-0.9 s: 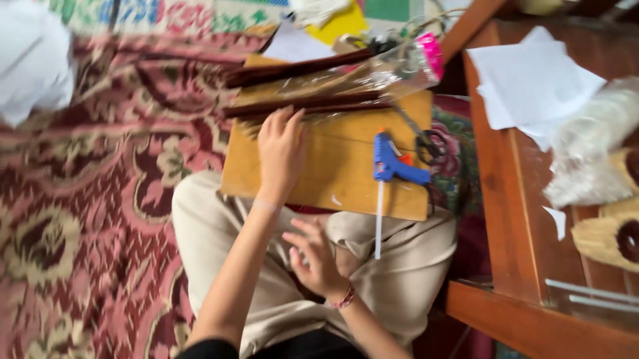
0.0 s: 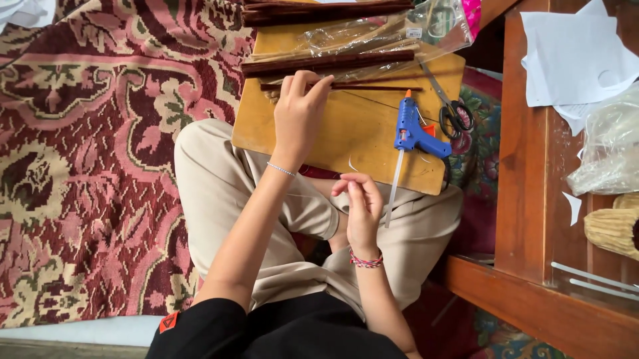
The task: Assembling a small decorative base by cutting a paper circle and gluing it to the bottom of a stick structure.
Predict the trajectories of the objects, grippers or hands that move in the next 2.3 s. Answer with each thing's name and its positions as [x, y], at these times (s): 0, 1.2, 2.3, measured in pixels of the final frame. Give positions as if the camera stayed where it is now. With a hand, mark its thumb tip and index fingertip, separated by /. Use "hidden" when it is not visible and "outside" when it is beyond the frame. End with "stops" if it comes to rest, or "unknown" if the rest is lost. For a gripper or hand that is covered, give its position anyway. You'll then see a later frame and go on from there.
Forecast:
dark red pipe cleaner: hidden [367, 164] [334, 149]
left hand: [326, 85]/[330, 80] [379, 168]/[386, 164] [397, 176]/[399, 184]
right hand: [352, 183]/[342, 176] [427, 192]/[426, 180] [422, 186]/[414, 182]

